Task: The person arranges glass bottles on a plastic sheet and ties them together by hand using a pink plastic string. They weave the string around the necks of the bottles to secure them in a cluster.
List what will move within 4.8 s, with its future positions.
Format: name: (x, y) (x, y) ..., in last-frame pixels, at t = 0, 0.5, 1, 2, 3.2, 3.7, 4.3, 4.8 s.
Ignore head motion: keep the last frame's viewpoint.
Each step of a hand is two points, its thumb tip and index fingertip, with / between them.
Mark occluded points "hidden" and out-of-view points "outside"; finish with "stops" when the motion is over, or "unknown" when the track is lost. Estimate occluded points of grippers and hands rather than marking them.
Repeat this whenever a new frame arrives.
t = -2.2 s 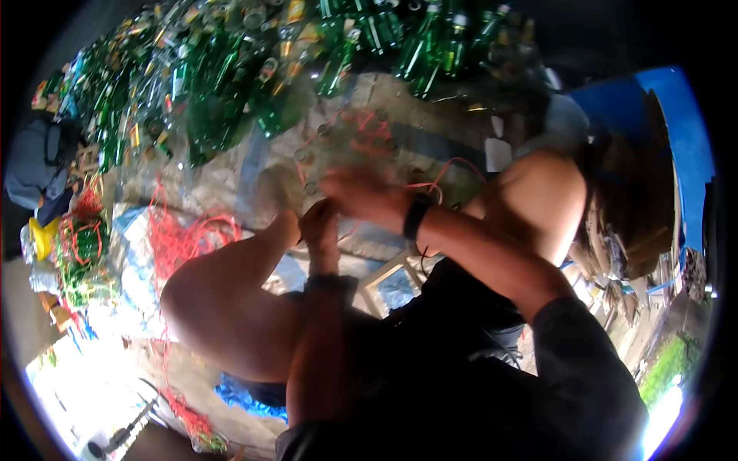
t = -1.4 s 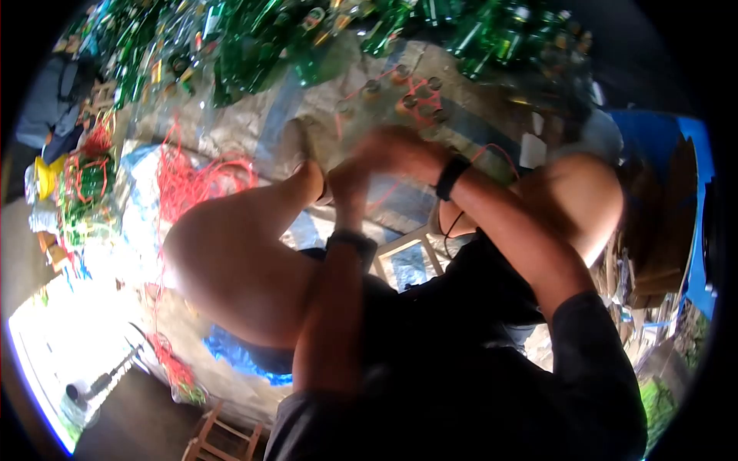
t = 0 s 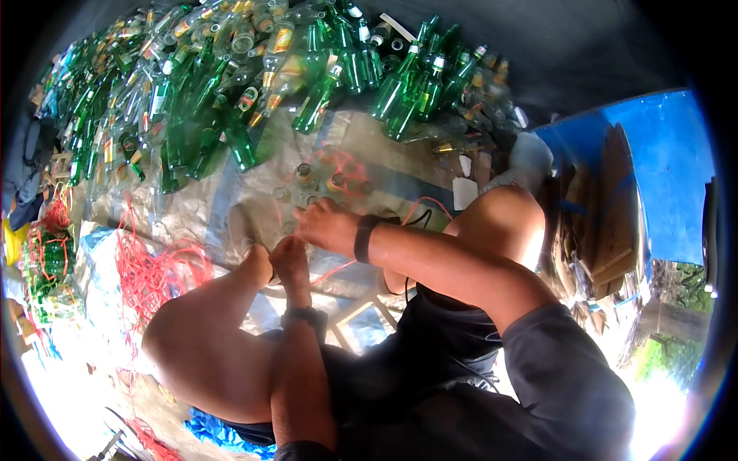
bundle of clear glass bottles: (321, 190) (318, 190) (315, 197) (310, 201) (313, 204) (320, 198) stops
pink plastic tying string: (329, 274) (336, 264) (313, 232) (315, 219) (312, 221) (312, 231) (319, 273) (320, 264)
left hand: (299, 231)/(301, 235) (299, 232)/(301, 240) (302, 233)/(309, 233) (305, 232)/(311, 237) (307, 235)/(310, 238) (300, 236)/(300, 237) (284, 230)/(283, 238) (288, 227)/(282, 215)
right hand: (314, 229)/(313, 232) (321, 227)/(313, 227) (329, 226)/(320, 222) (319, 185)/(323, 183) (315, 188)/(313, 190) (317, 207)/(316, 190) (312, 222)/(312, 208) (314, 220)/(309, 206)

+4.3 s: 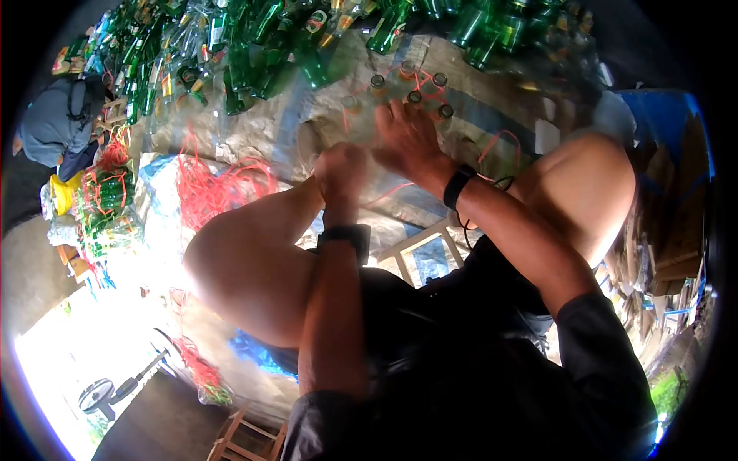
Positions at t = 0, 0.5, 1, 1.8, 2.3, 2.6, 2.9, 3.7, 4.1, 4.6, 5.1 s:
pink plastic tying string: (390, 191) (392, 181) (371, 151) (361, 153) (367, 165) (371, 176) (384, 181) (425, 157) (426, 158) (425, 157) (403, 155)
left hand: (355, 143)/(354, 152) (360, 139)/(354, 127) (361, 128)/(356, 126) (355, 121)/(349, 117) (351, 112)/(348, 118) (345, 120)/(342, 124) (350, 150)/(348, 141) (403, 154)/(403, 160) (406, 153)/(402, 162) (402, 158)/(402, 157) (401, 157)/(398, 157)
right hand: (387, 135)/(387, 120) (389, 134)/(384, 118) (387, 133)/(384, 116) (387, 134)/(385, 116) (384, 143)/(386, 129) (386, 154)/(391, 143) (401, 150)/(403, 144) (436, 128)/(423, 115) (439, 124)/(429, 115) (433, 123)/(425, 111) (414, 141)/(404, 141)

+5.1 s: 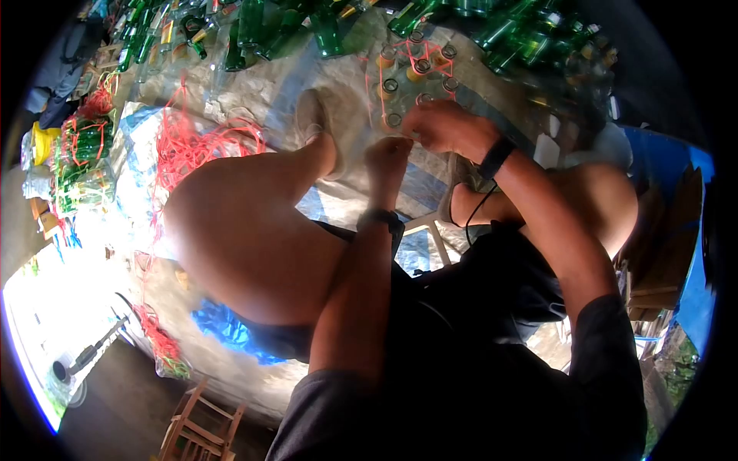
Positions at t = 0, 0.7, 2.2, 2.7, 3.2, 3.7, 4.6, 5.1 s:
pink plastic tying string: (413, 141) (405, 131) (423, 127) (429, 118) (426, 116) (420, 113) (417, 119) (407, 132)
left hand: (409, 142)/(405, 142) (407, 126)/(400, 134) (415, 125)/(412, 132) (413, 128)/(415, 132) (414, 129)/(415, 131) (413, 130)/(415, 130) (401, 134)/(404, 136) (394, 131)/(396, 137)
right hand: (429, 128)/(417, 126) (425, 122)/(426, 124) (444, 107)/(444, 104) (445, 87)/(452, 86) (439, 83)/(442, 83) (429, 83)/(432, 84) (434, 98)/(441, 104) (425, 117)/(428, 100)

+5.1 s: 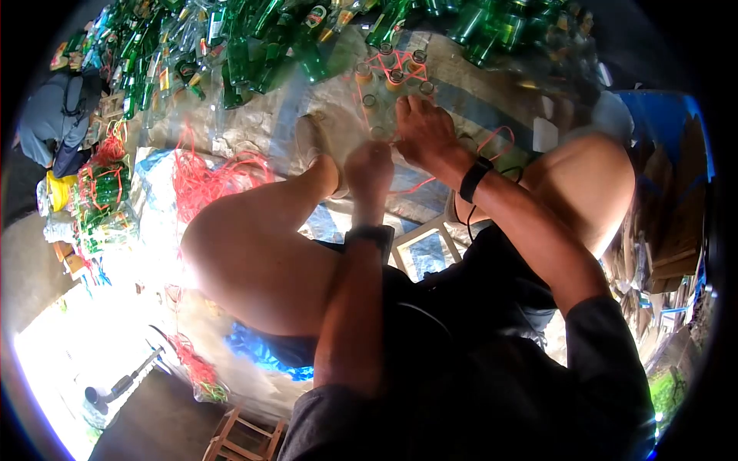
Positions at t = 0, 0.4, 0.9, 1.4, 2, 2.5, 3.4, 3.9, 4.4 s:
pink plastic tying string: (393, 143) (394, 140) (397, 140) (377, 159) (377, 169) (398, 141) (423, 185) (415, 190) (416, 175)
left hand: (381, 144)/(384, 149) (388, 140)/(384, 141) (385, 124)/(380, 125) (375, 119)/(369, 119) (362, 117)/(358, 120) (362, 132)/(362, 139) (400, 146)/(401, 143) (400, 146)/(398, 145) (392, 143)/(389, 146)
right hand: (406, 125)/(406, 109) (400, 127)/(408, 109) (409, 129)/(408, 106) (409, 132)/(410, 111) (411, 133)/(413, 115) (423, 144)/(406, 126) (439, 118)/(421, 111) (421, 137)/(409, 139) (432, 145)/(414, 147)

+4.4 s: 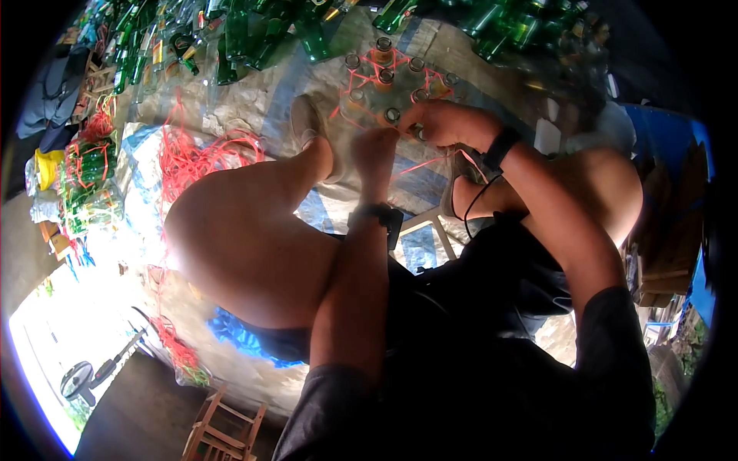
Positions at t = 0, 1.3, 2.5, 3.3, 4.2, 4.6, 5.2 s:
bundle of clear glass bottles: (393, 95) (393, 91) (395, 89) (395, 91) (393, 88) (379, 88) (380, 90)
pink plastic tying string: (417, 166) (416, 125) (413, 113) (408, 114) (390, 124) stops
left hand: (394, 131)/(390, 133) (407, 126)/(402, 129) (404, 128)/(408, 131) (398, 126)/(397, 130) (384, 124)/(386, 133) (380, 122)/(379, 124) (378, 124)/(380, 129)
right hand: (438, 137)/(418, 137) (438, 112)/(438, 103) (429, 75)/(428, 70) (421, 70)/(417, 66) (395, 112)/(416, 86) stops

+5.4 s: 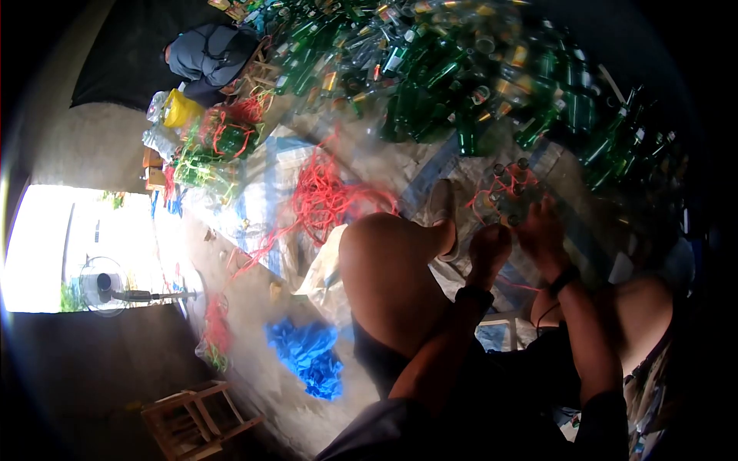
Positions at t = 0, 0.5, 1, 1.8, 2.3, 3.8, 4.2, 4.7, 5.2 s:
bundle of clear glass bottles: (510, 198) (510, 200) (524, 197) (527, 200) (526, 201) (527, 208) (528, 209) (535, 211) (522, 205)
pink plastic tying string: (513, 230) (511, 242) (504, 253) (501, 245) (510, 248) (524, 249) (527, 249) (524, 255) (519, 248)
left hand: (505, 225)/(504, 229) (510, 225)/(511, 227) (520, 208)/(521, 200) (511, 199)/(509, 194) (508, 210)/(505, 211) (515, 228)/(517, 227) (519, 232)/(524, 230) (520, 236)/(518, 234) (515, 237)/(515, 234)
right hand: (517, 222)/(535, 205) (524, 219)/(536, 202) (529, 217)/(528, 209) (534, 220)/(541, 202) (528, 219)/(531, 202) (550, 233)/(545, 223) (551, 224)/(548, 208) (552, 236)/(546, 222) (524, 227)/(525, 226)

